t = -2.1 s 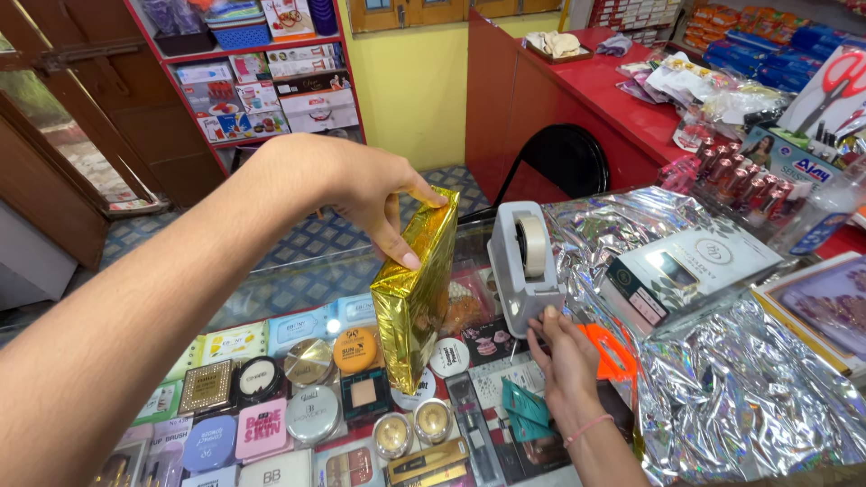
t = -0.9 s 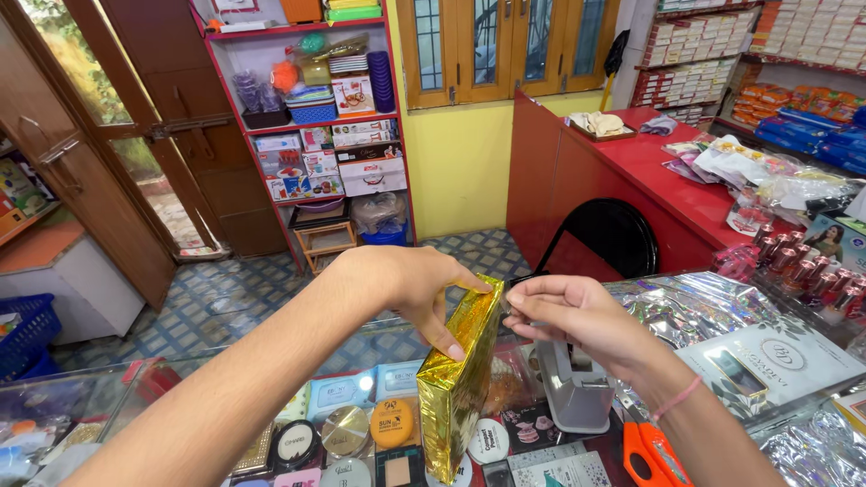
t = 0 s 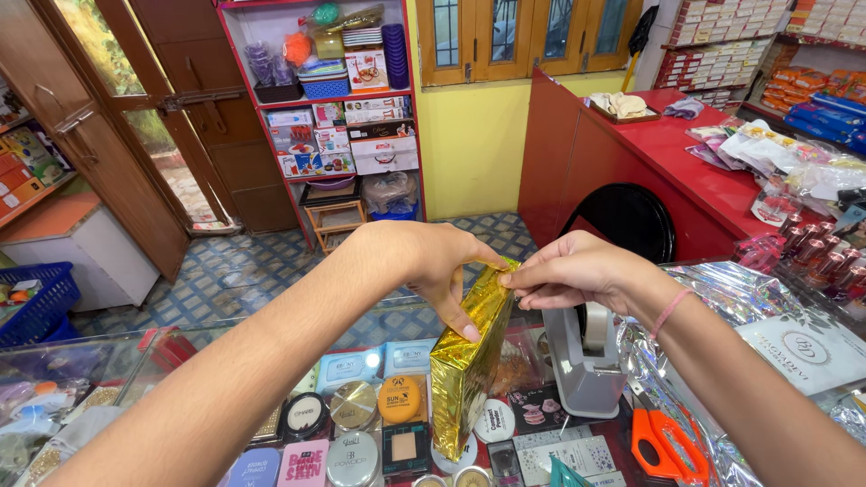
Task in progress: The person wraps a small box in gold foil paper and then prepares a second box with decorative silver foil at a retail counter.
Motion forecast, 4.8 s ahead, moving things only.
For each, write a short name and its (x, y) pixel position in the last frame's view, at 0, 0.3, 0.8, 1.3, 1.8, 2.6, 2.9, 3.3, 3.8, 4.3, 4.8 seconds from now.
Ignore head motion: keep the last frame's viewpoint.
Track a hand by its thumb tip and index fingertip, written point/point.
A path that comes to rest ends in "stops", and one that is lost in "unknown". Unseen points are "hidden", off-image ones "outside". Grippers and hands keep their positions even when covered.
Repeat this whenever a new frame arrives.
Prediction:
gold foil-wrapped box: (471, 354) (474, 354) (474, 355) (476, 354) (468, 354) (464, 355) (509, 359) (556, 392) (466, 404) (473, 415) (468, 412)
left hand: (466, 350)/(505, 264) (468, 345)/(492, 257) (468, 351)/(484, 276) (470, 352)/(486, 276) (460, 348)/(477, 271) (503, 301)/(443, 243) (477, 284)/(472, 284) (462, 380)/(454, 401) (381, 376)/(389, 383) (371, 391)/(377, 404) (369, 397)/(367, 412)
right hand: (510, 279)/(513, 288) (510, 280)/(515, 288) (518, 278)/(537, 253) (534, 291)/(541, 261) (513, 297)/(545, 269) (529, 306)/(514, 321) (537, 313)/(554, 295) (603, 360)/(636, 332) (524, 393)/(552, 353) (546, 379)/(536, 390) (543, 376)/(541, 382)

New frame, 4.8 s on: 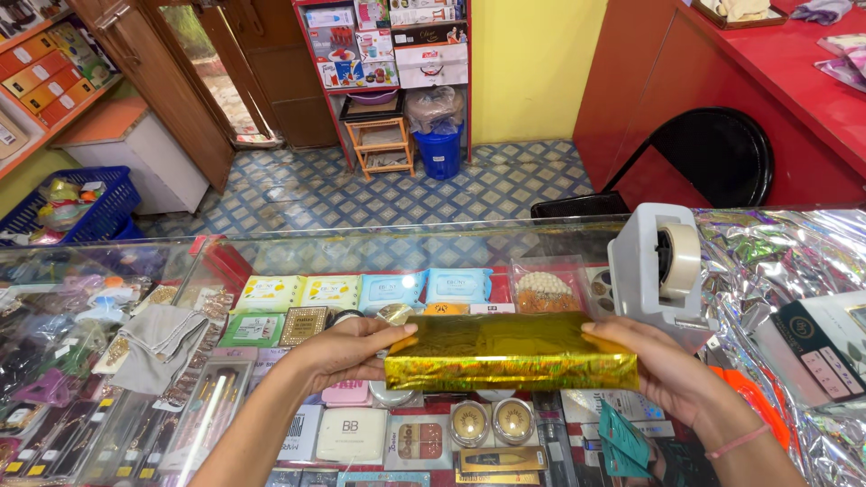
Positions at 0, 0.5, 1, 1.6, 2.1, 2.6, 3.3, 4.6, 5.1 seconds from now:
gold foil-wrapped box: (510, 352) (502, 328) (495, 329) (498, 327) (500, 326) (479, 334) (458, 334) (298, 347) (288, 349)
left hand: (408, 328)/(405, 342) (406, 333)/(395, 297) (403, 357)/(409, 311) (425, 304)/(423, 251) (445, 285)/(424, 226) (462, 330)/(411, 294) (424, 338)/(405, 307) (256, 354)/(247, 322) (352, 318)/(345, 285)
right hand: (598, 324)/(592, 329) (587, 339)/(584, 299) (577, 353)/(576, 302) (575, 362)/(576, 314) (577, 344)/(577, 328) (526, 399)/(550, 377) (503, 367)/(508, 327) (313, 381)/(340, 347) (426, 324)/(426, 307)

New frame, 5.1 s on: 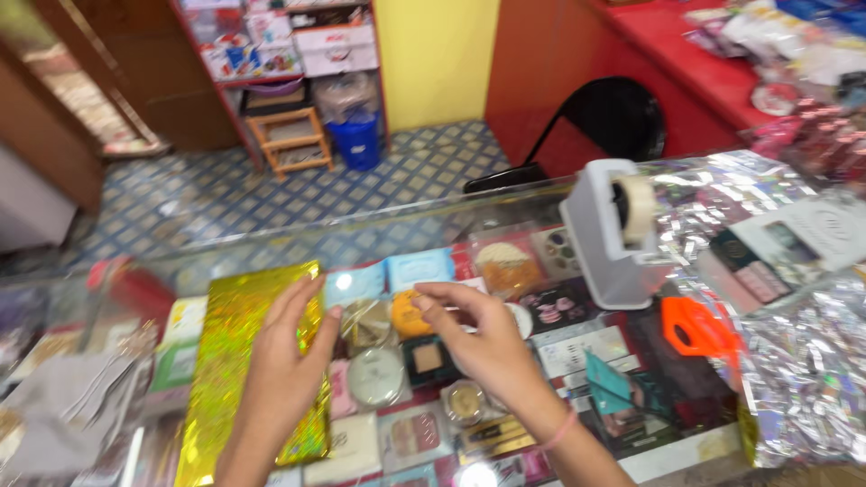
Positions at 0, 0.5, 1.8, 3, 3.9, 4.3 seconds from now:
grey tape dispenser: (612, 233) (612, 233) (603, 241) (590, 232) stops
white and green bangles box: (778, 253) (778, 253) (778, 253) (778, 253) (800, 244) (815, 252)
silver holographic foil sheet: (765, 304) (765, 304) (765, 304) (765, 304) (765, 304) (734, 329)
left hand: (336, 314)/(319, 282) (592, 257)/(570, 230) (635, 292)/(589, 248) (744, 231)/(693, 211) (703, 262)/(683, 274) (640, 266)/(613, 256)
right hand: (420, 305)/(413, 289) (679, 264)/(644, 246) (683, 291)/(664, 267) outside/(860, 240) (848, 252)/(816, 240) (854, 265)/(806, 255)

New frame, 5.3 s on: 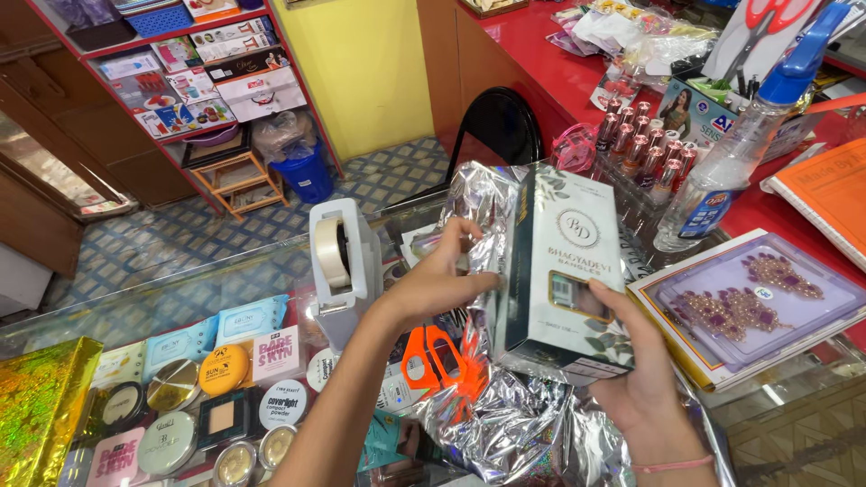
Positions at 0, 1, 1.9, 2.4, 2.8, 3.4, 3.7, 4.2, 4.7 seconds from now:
grey tape dispenser: (345, 271) (345, 271) (345, 271) (345, 271) (345, 271) (341, 271) (368, 271) (515, 261) (520, 251)
white and green bangles box: (568, 271) (406, 224) (189, 376) (179, 373) stops
silver holographic foil sheet: (534, 365) (175, 371) (239, 380) (195, 390) stops
orange-handled scissors: (436, 354) (436, 354) (436, 354) (405, 345) (428, 324) (534, 265) (564, 264) stops
left hand: (503, 280)/(484, 231) (179, 301)/(167, 164) (185, 417)/(181, 379) (150, 356)/(95, 310) (377, 312)/(270, 284) (380, 317)/(323, 300) (405, 318)/(365, 301) (556, 317)/(483, 280) (475, 325)/(463, 290)
right hand: (603, 289)/(580, 278) (559, 237)/(497, 220) (227, 381)/(293, 346) (366, 352)/(391, 315) (425, 342)/(454, 292) (528, 281)/(549, 242) (480, 286)/(477, 264) (552, 282)/(540, 268) (590, 260)/(587, 235)

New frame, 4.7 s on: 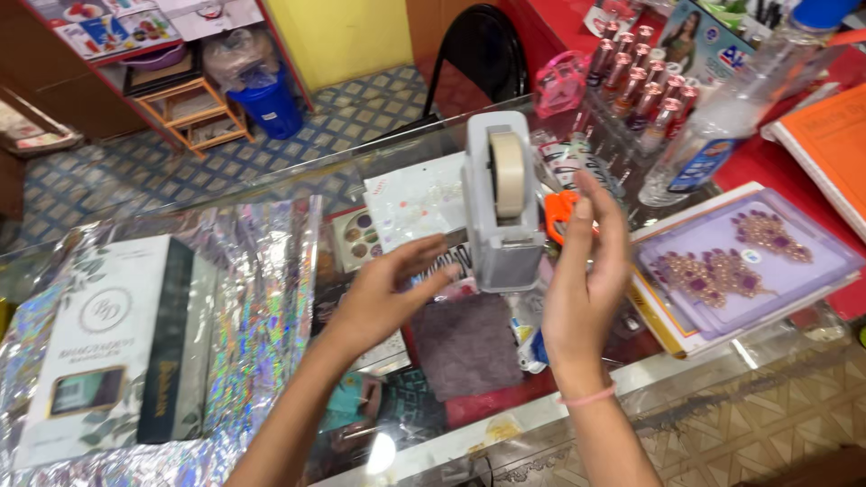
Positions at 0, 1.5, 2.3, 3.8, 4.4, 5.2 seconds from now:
white and green bangles box: (111, 345) (306, 271) (312, 272) (287, 294) (283, 303) (283, 293)
silver holographic foil sheet: (162, 345) (287, 317) (206, 304) stops
left hand: (449, 275)/(438, 237) (168, 281)/(160, 278) (212, 334)/(194, 316) (201, 316)/(219, 306) (198, 313)/(228, 282) (204, 303)/(227, 279)
right hand: (581, 206)/(579, 176) (416, 309)/(426, 279) (391, 232)/(383, 256) (348, 268)/(353, 281) (325, 271)/(324, 273) (330, 269)/(318, 288)

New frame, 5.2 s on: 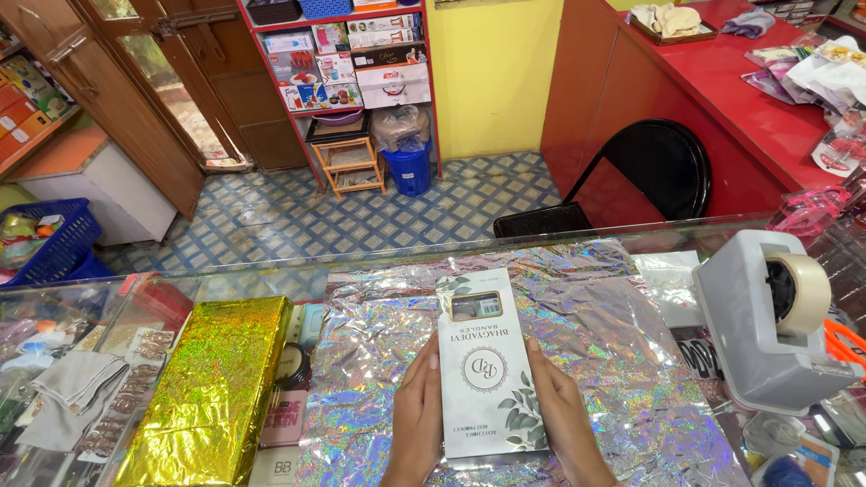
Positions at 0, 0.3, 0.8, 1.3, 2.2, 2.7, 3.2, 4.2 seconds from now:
white and green bangles box: (489, 363) (486, 361) (488, 363) (489, 362) (487, 363) (486, 367) (481, 328) (479, 359)
left hand: (432, 359)/(439, 338) (429, 359)/(439, 338) (430, 359)/(442, 337) (431, 360)/(443, 338) (412, 355)/(424, 337) (422, 312)/(392, 294) (416, 315)/(400, 307) (439, 277)/(431, 255)
right hand: (534, 349)/(507, 362) (532, 349)/(504, 357) (534, 350)/(505, 359) (535, 350)/(506, 362) (517, 355)/(514, 337) (527, 395)/(527, 326) (581, 369)/(575, 340) outside/(492, 479)

